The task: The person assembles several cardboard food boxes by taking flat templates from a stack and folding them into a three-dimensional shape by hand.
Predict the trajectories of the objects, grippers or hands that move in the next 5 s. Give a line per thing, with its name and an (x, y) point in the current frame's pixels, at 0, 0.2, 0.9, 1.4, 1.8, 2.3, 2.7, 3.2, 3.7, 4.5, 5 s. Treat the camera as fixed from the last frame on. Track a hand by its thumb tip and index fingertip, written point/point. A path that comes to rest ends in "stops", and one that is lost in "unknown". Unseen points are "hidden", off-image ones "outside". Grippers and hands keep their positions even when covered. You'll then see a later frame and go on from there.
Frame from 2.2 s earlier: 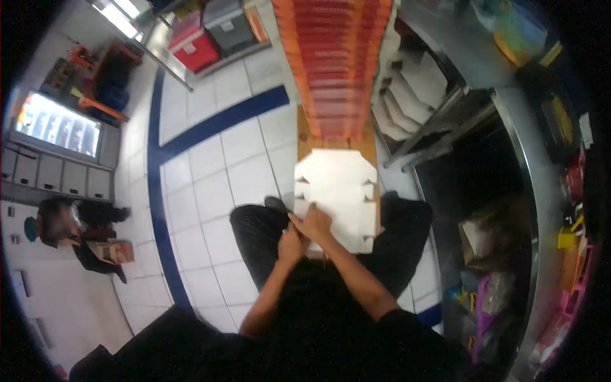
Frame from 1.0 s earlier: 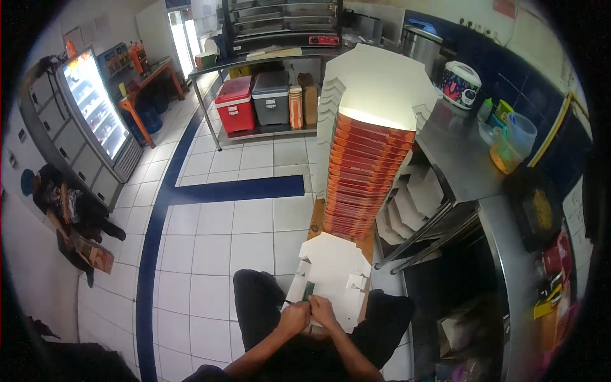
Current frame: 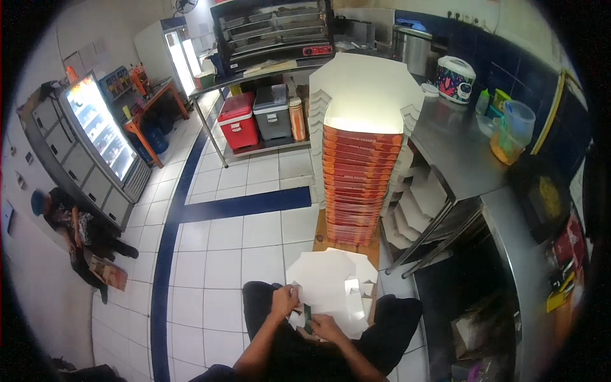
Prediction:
white and red cardboard food box: (323, 288) (331, 291) (340, 314) (354, 336) (354, 340) (352, 340) (351, 339) (343, 332) (339, 269) (362, 88) (367, 92)
left hand: (298, 289)/(297, 296) (311, 298)/(306, 300) (319, 305)/(323, 303) (316, 351)/(319, 350) (318, 346)/(320, 346) (329, 350)/(327, 344) (326, 355)/(326, 353) (326, 357)/(325, 356) (314, 318)/(318, 302) (371, 122)/(374, 117) (365, 133)/(375, 129)
right hand: (310, 320)/(312, 322) (312, 321)/(314, 321) (347, 346)/(346, 332) (350, 361)/(351, 363) (355, 358)/(354, 363) (344, 362)/(345, 363) (343, 364)/(343, 360) (345, 360)/(350, 358) (350, 309)/(345, 291) (397, 123)/(400, 132) (399, 138)/(398, 134)

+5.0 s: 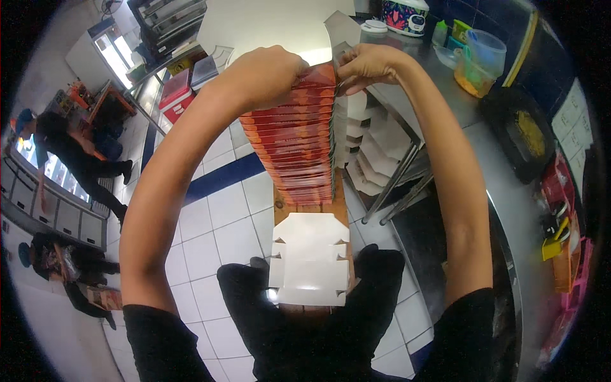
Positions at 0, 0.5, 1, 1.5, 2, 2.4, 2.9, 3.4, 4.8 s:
white and red cardboard food box: (279, 34) (278, 38) (277, 38) (283, 38) (280, 49) (291, 64) hidden hidden hidden
left hand: (282, 83)/(296, 76) (283, 80)/(297, 77) (286, 87)/(296, 85) (283, 79)/(277, 75) (234, 72)/(240, 62) (233, 74)/(243, 68) (222, 72)/(231, 58) (244, 243)/(240, 235) (283, 252)/(280, 254)
right hand: (332, 80)/(332, 75) (336, 82)/(331, 75) (328, 59)/(334, 64) (326, 48)/(333, 58) (328, 40)/(326, 62) (334, 46)/(328, 58) (318, 197)/(325, 192) (277, 273)/(291, 268) (290, 284)/(288, 281)

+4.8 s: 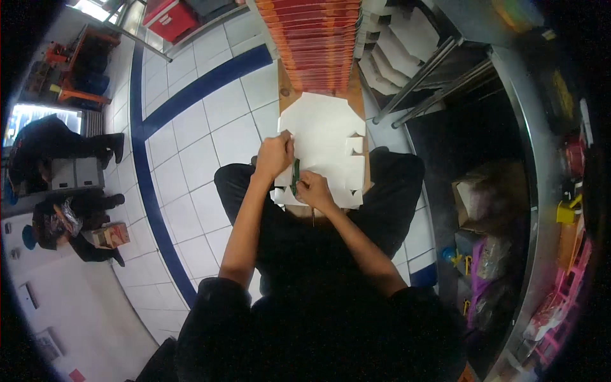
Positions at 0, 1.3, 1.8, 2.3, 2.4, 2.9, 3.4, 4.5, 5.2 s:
white and red cardboard food box: (323, 148) (340, 184) (347, 218) (351, 225) (350, 226) (342, 218) (330, 187) hidden outside
left hand: (291, 143)/(287, 146) (309, 180)/(315, 176) (309, 244)/(314, 241) (320, 244)/(317, 240) (320, 245)/(318, 241) (311, 241)/(311, 240) (324, 234)/(321, 234) outside outside
right hand: (298, 182)/(296, 178) (365, 239)/(357, 224) (358, 248)/(360, 248) (347, 257)/(352, 261) (343, 260)/(348, 261) (357, 254)/(357, 249) (335, 242)/(333, 222) outside outside

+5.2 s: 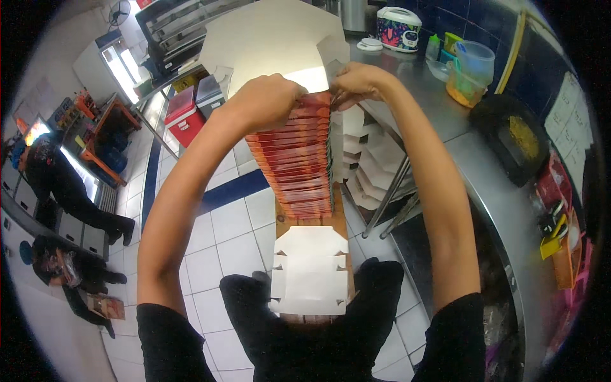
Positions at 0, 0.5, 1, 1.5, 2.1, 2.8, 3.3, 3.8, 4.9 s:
white and red cardboard food box: (277, 57) (281, 52) (279, 67) (280, 70) stops
white and red cardboard food box: (309, 270) (309, 270) (309, 270) (309, 270) (310, 270) (308, 267) (310, 267) (315, 282) (338, 318)
left hand: (286, 104)/(295, 100) (292, 99)/(297, 97) (287, 107)/(271, 100) (255, 111)/(245, 93) (276, 306)/(269, 295) (295, 310)/(291, 311) (278, 285)/(279, 287) (291, 293)/(286, 295) (298, 341)/(304, 336)
right hand: (327, 90)/(327, 93) (328, 73)/(331, 74) (320, 66)/(325, 79) (339, 117)/(346, 122) (282, 283)/(297, 275) (296, 278)/(295, 285) (290, 293)/(292, 293) (292, 293)/(290, 290) (334, 349)/(338, 345)

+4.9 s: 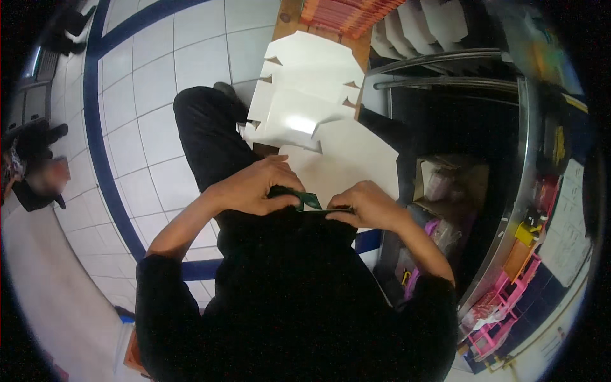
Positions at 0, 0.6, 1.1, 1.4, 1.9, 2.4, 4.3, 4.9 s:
white and red cardboard food box: (342, 172) (332, 175) (328, 168) (329, 136) (366, 99) hidden hidden hidden
left hand: (295, 201)/(302, 194) (305, 193)/(302, 188) (299, 189)/(295, 188) (314, 189)/(312, 187) (358, 117)/(356, 105) unknown
right hand: (333, 216)/(336, 210) (325, 208)/(325, 210) (340, 203)/(343, 198) (334, 186)/(340, 181) (369, 146)/(381, 103) unknown

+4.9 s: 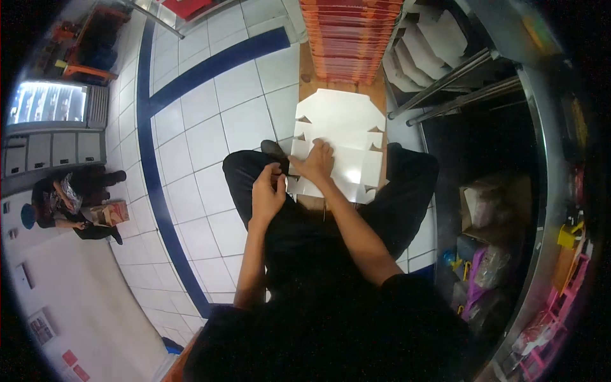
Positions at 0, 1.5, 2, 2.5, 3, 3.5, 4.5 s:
white and red cardboard food box: (338, 145) (344, 142) (350, 138) (343, 148) (366, 202) (370, 215) (367, 216)
left hand: (282, 176)/(279, 166) (296, 158)/(296, 168) (314, 152)/(306, 156) (302, 155)/(305, 149) (320, 208)/(329, 200) (322, 233)/(321, 230) (331, 237)/(329, 236)
right hand: (294, 159)/(315, 144) (309, 167)/(311, 167) (313, 168)/(315, 166) (314, 181)/(314, 169) (364, 247)/(369, 244) (360, 242)/(365, 245) (349, 252)/(354, 248)

